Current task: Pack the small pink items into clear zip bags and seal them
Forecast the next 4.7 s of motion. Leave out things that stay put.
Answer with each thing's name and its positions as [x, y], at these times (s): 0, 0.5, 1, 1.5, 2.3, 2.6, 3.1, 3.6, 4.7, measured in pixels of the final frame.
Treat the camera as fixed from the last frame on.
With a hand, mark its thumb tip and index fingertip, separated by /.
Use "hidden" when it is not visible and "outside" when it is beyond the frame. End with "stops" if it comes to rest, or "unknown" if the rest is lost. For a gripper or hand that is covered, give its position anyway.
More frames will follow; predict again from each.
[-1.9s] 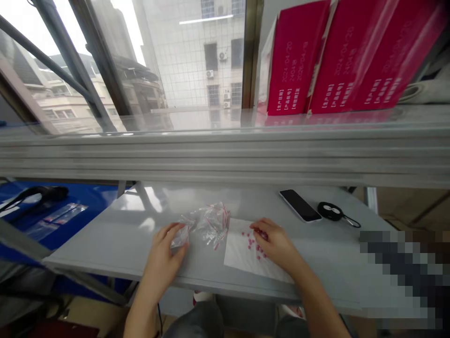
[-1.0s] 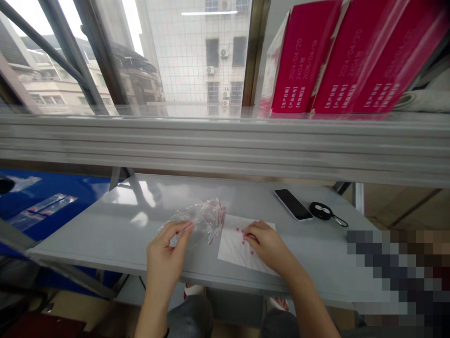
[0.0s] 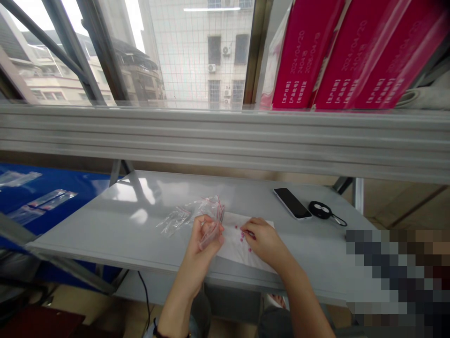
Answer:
clear zip bag: [211, 236] [218, 240] [223, 241] [223, 248] [224, 253] [220, 263] [222, 259] [219, 245] [218, 247]
left hand: [222, 236]/[212, 225] [228, 241]/[222, 220] [232, 245]/[227, 220] [234, 255]/[233, 224] [230, 272]/[233, 231] [235, 293]/[238, 241] [238, 277]/[237, 242] [228, 258]/[225, 229] [231, 259]/[227, 229]
right hand: [249, 232]/[240, 234] [252, 227]/[245, 227] [248, 241]/[238, 237] [237, 251]/[224, 253] [244, 265]/[214, 259] [253, 281]/[220, 279] [250, 270]/[231, 261] [252, 232]/[242, 231] [247, 229]/[241, 232]

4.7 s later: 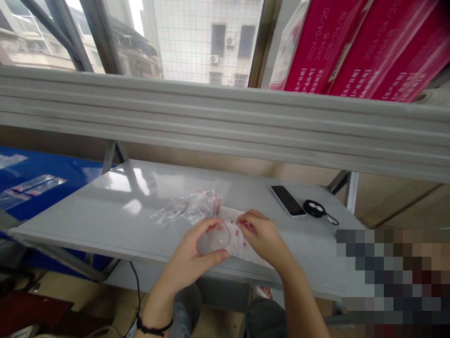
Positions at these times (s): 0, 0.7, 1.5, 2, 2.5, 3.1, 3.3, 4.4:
left hand: [227, 252]/[224, 223] [236, 257]/[234, 227] [225, 244]/[222, 221] [225, 243]/[222, 220] [225, 243]/[222, 221] [233, 247]/[230, 224] [229, 238]/[227, 220] [219, 229]/[222, 231]
right hand: [243, 223]/[237, 226] [234, 231]/[224, 234] [238, 232]/[234, 236] [237, 230]/[235, 236] [240, 226]/[235, 230] [238, 226]/[230, 227] [231, 237]/[227, 238] [228, 233]/[225, 239]

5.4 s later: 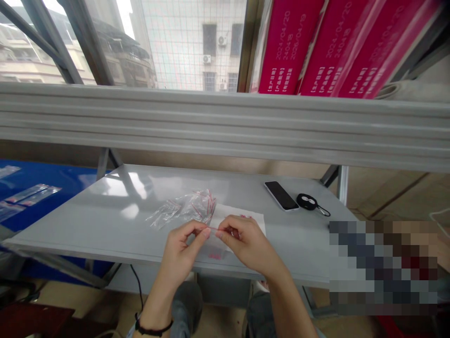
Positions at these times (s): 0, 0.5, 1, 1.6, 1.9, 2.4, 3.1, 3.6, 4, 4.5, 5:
clear zip bag: [214, 244] [168, 231] [125, 206] [127, 212] stops
clear zip bag: hidden hidden hidden hidden hidden [200, 203] [194, 217] [221, 229] [224, 236] [223, 252] [224, 260]
small pink beads: [215, 255] [174, 244] [118, 219] stops
left hand: [209, 230]/[210, 235] [151, 218]/[150, 222] [135, 192]/[138, 191] [179, 209]/[181, 205] [190, 215]/[186, 202] [209, 213]/[210, 197] [201, 207]/[203, 209] [227, 231]/[226, 233] [233, 233]/[229, 239] [234, 239]/[226, 243] [228, 241]/[233, 242]
right hand: [218, 233]/[221, 240] [282, 216]/[282, 222] [286, 212]/[286, 217] [233, 218]/[228, 220] [229, 216]/[225, 219] [230, 216]/[226, 218] [233, 215]/[229, 219] [236, 225]/[231, 228] [235, 232]/[230, 236] [232, 241]/[227, 248] [237, 240]/[236, 249]

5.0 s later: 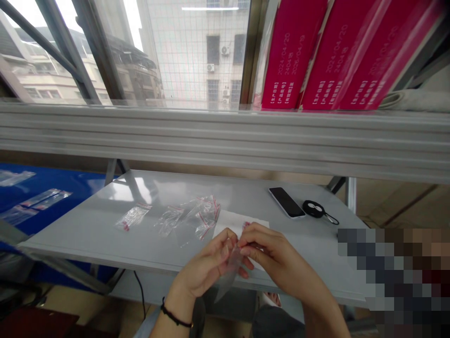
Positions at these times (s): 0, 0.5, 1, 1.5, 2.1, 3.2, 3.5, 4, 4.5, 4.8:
clear zip bag: [229, 269] [232, 279] [236, 291] [242, 276] [231, 238] [218, 227] stops
left hand: [233, 249]/[238, 251] [242, 265]/[253, 245] [242, 276]/[255, 272] [255, 270]/[255, 245] [236, 239]/[221, 210] [225, 229]/[211, 206] [227, 231]/[217, 211] stops
right hand: [242, 248]/[240, 257] [244, 256]/[240, 262] [246, 266]/[243, 272] [255, 243]/[251, 246] [244, 232]/[238, 233] [260, 231]/[251, 230] [259, 235]/[249, 235] [263, 238]/[253, 238] [263, 238]/[253, 240] [260, 238]/[250, 239]

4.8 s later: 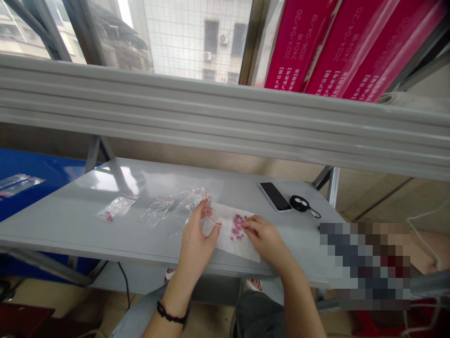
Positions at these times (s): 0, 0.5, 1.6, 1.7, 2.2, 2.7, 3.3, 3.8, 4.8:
clear zip bag: [210, 219] [209, 220] [211, 222] [212, 224] [217, 226] [222, 231] [216, 232] [222, 237] [219, 245]
small pink beads: hidden hidden hidden hidden [242, 221] [223, 218] [223, 234] [223, 250] [218, 258]
left hand: [214, 224]/[208, 201] [214, 223]/[207, 202] [219, 226]/[211, 203] [220, 227]/[213, 204] [222, 230]/[217, 206] [226, 232]/[223, 208] [223, 228]/[217, 205] [216, 224]/[218, 226] [217, 228]/[214, 241]
right hand: [248, 229]/[239, 230] [249, 229]/[241, 232] [250, 228]/[244, 230] [250, 228]/[244, 230] [244, 224]/[240, 225] [229, 221]/[223, 221] [224, 230]/[220, 230] [233, 227]/[230, 215] [222, 231]/[223, 240]

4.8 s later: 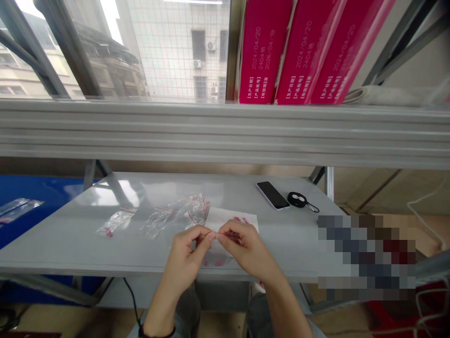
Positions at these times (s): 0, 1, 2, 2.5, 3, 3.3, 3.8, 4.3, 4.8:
clear zip bag: [217, 251] [135, 254] [117, 229] stops
clear zip bag: hidden hidden [190, 217] [190, 225] [205, 241] [207, 244] stops
small pink beads: [217, 264] [143, 271] [118, 239] stops
left hand: [213, 233]/[212, 246] [120, 235]/[124, 245] [193, 228]/[184, 210] [199, 231]/[193, 207] [218, 254]/[218, 225] [219, 255]/[220, 227] [223, 260]/[221, 226] [220, 255]/[217, 228] [218, 252]/[215, 226]
right hand: [219, 235]/[220, 245] [263, 225]/[262, 235] [254, 221]/[252, 225] [245, 236]/[239, 226] [228, 254]/[210, 251] [229, 261]/[208, 254] [228, 261]/[211, 257] [242, 233]/[233, 227] [244, 239]/[235, 240]

